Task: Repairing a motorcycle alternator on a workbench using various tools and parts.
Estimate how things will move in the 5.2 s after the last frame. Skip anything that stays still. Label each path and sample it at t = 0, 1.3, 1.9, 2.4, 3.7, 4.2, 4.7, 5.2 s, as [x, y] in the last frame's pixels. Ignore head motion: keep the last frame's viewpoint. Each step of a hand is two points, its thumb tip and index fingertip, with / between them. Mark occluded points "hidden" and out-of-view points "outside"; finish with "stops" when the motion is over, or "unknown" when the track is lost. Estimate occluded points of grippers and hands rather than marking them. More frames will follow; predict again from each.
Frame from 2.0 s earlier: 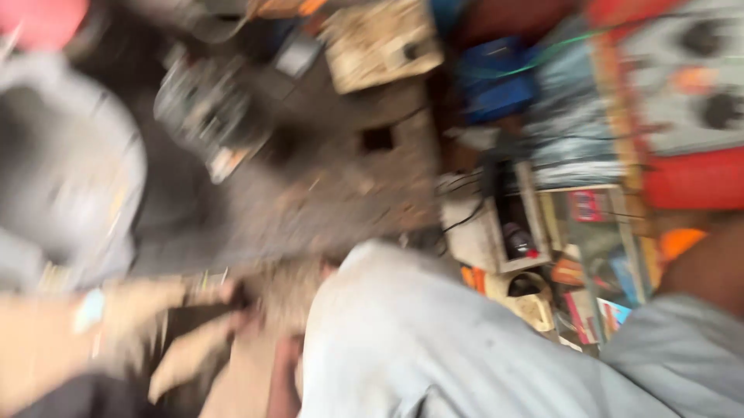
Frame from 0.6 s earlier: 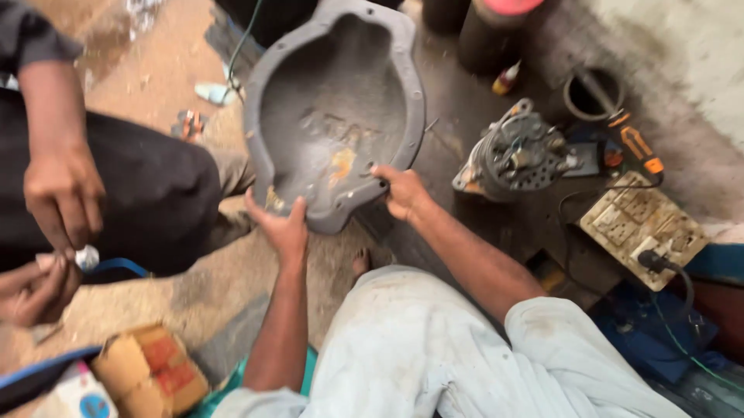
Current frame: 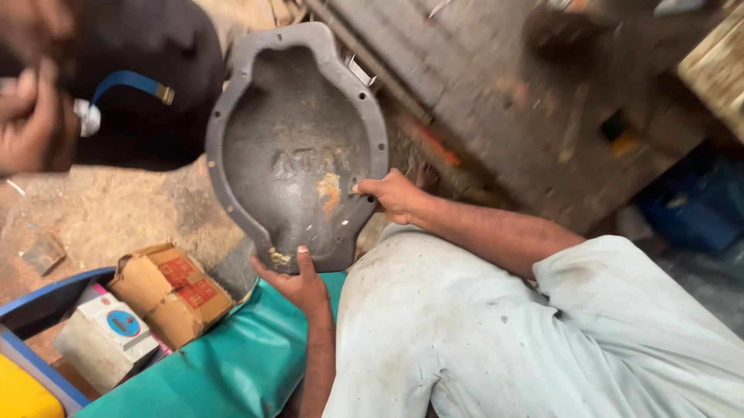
gray cast metal cover: [298, 149] [397, 163] [394, 157] hidden hidden hidden hidden hidden
thin metal rod: [439, 8] [439, 8] [439, 8] [439, 8] [439, 8] outside [331, 135] [329, 109]
left hand: [301, 249]/[255, 254] [372, 401]/[384, 392] [377, 395]/[386, 391] [365, 374]/[371, 372] [377, 205]/[369, 194] [448, 30]/[446, 32] [351, 157]/[343, 153] [345, 129]/[336, 124]
right hand: [357, 187]/[356, 186] [418, 180]/[418, 177] [431, 165]/[435, 156] [455, 154]/[462, 136] [443, 257]/[441, 237] [555, 233]/[560, 221] [533, 228]/[541, 211] [542, 237]/[556, 232]

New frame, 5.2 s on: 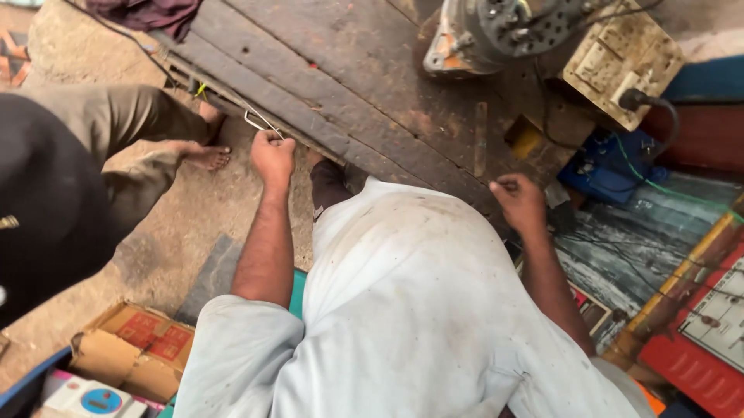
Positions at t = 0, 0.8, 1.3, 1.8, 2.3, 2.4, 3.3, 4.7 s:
wooden tool drawer with metal handle: [270, 120] [281, 128] [259, 115] [348, 50] stops
maroon cloth rag: [145, 14] [145, 14] outside outside outside outside [349, 3] [514, 364]
left hand: [287, 138]/[277, 136] [268, 121]/[268, 121] [245, 120]/[268, 125] outside [291, 12]/outside [304, 20]/outside outside [502, 60]/[509, 46]
right hand: [491, 186]/[501, 178] [471, 165]/[474, 157] [329, 147]/[322, 126] [392, 118]/[395, 107] [355, 38]/[351, 35] outside/[323, 2] [386, 92]/[381, 56] [537, 397]/[545, 401]

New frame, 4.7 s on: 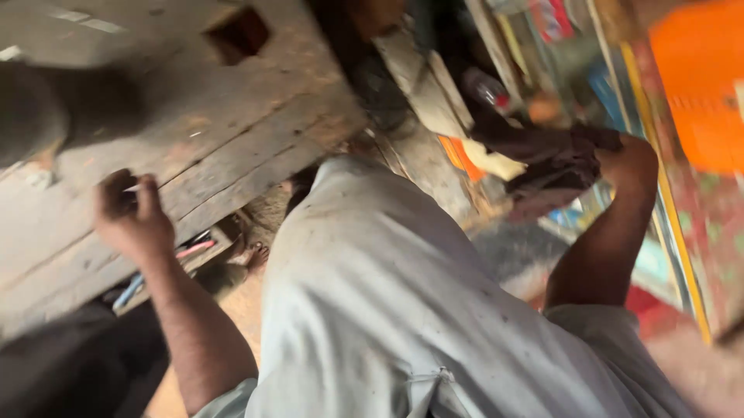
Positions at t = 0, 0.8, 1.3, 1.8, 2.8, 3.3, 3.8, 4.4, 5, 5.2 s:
maroon cloth rag: [546, 163] [444, 102] stops
green LED module with wires: hidden outside outside outside outside [44, 235] [190, 126] [176, 177] [189, 209] [190, 209]
left hand: [149, 180]/[132, 175] outside outside outside outside [90, 274]/[99, 273] [186, 281]/[192, 285] [193, 224]/[183, 217] [192, 180]/[211, 187] [159, 189]/[208, 185]
right hand: [594, 154]/[606, 144] [395, 118]/[382, 99] unknown

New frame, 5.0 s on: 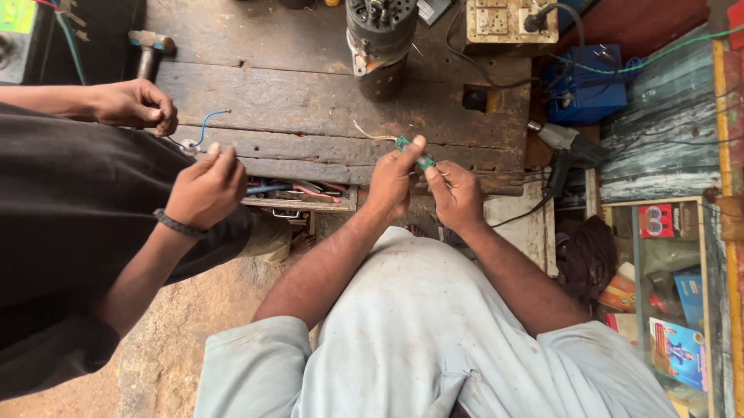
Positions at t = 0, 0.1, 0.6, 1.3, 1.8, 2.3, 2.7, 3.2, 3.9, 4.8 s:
green LED module with wires: [415, 154] [415, 155] [428, 148] outside hidden hidden hidden hidden hidden hidden
short thin solder wire: [412, 30] [412, 30] [412, 30] [412, 30] [412, 30] [410, 35] [409, 39] [407, 44] [420, 129] hidden
left hand: [418, 142]/[419, 158] [392, 129]/[418, 155] [372, 149]/[400, 154] [335, 193]/[337, 209] [338, 201]/[342, 202] [311, 223]/[323, 227] [338, 246]/[336, 252] [342, 202]/[334, 204] [344, 235]/[335, 239] [335, 171]/[318, 162]
right hand: [429, 171]/[428, 178] [428, 170]/[424, 176] [449, 162]/[432, 167] outside outside outside [552, 155]/[567, 118] [425, 48]/[433, 47] [424, 127]/[429, 123] [394, 128]/[395, 122]

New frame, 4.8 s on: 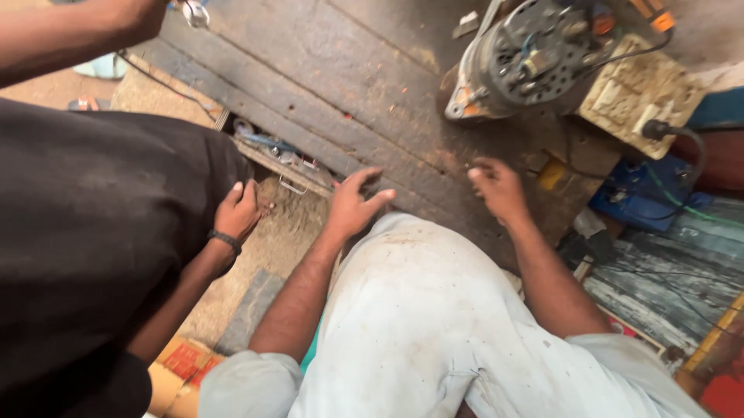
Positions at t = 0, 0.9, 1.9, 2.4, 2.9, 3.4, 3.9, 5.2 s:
wooden tool drawer with metal handle: [285, 160] [285, 160] [285, 160] [285, 160] [285, 160] [285, 160] [285, 160] [287, 186]
gray metal alternator: [523, 60] [443, 47] [392, 144] [376, 149] [375, 149] [375, 151] [393, 118] [401, 96]
hollow metal cylinder sleeve: [453, 88] hidden [483, 102] outside outside outside stops
left hand: [393, 194]/[380, 167] [466, 118]/[434, 39] [374, 141]/[393, 136] [348, 144]/[367, 146] [344, 137]/[363, 140] [343, 141]/[357, 143] [359, 117]/[348, 113] [296, 172]/[301, 171]
right hand: [470, 174]/[473, 162] [529, 76]/outside [496, 114]/[484, 118] [504, 0]/[488, 5] outside [466, 1]/[464, 4] [454, 41]/[458, 36] [358, 204]/[342, 166]

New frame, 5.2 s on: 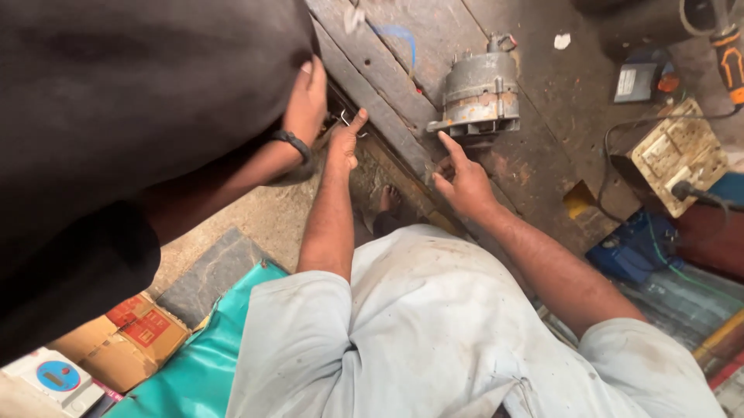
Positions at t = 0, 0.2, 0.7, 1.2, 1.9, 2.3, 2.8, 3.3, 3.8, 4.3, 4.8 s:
wooden tool drawer with metal handle: [355, 122] [351, 112] [400, 138] stops
teal cable with colored wire ends: outside outside outside outside outside outside [521, 75] [496, 138] [461, 145] [455, 144] [448, 121]
left hand: [364, 113]/[355, 113] [367, 109]/[348, 123] [358, 160]/[360, 163] outside outside [420, 8]/[419, 18] outside [427, 114]/[423, 88] [567, 180]/[560, 181] [567, 167]/[559, 175] [574, 185]/[566, 185]
right hand: [436, 176]/[444, 131] [421, 173]/[424, 123] [426, 166]/[426, 139] [501, 160]/[509, 146] [506, 205]/[513, 198] [498, 184]/[504, 157] [521, 220]/[514, 211] [615, 212]/[621, 203] [671, 166]/[618, 162] [606, 230]/[603, 221] [596, 167]/[594, 160]

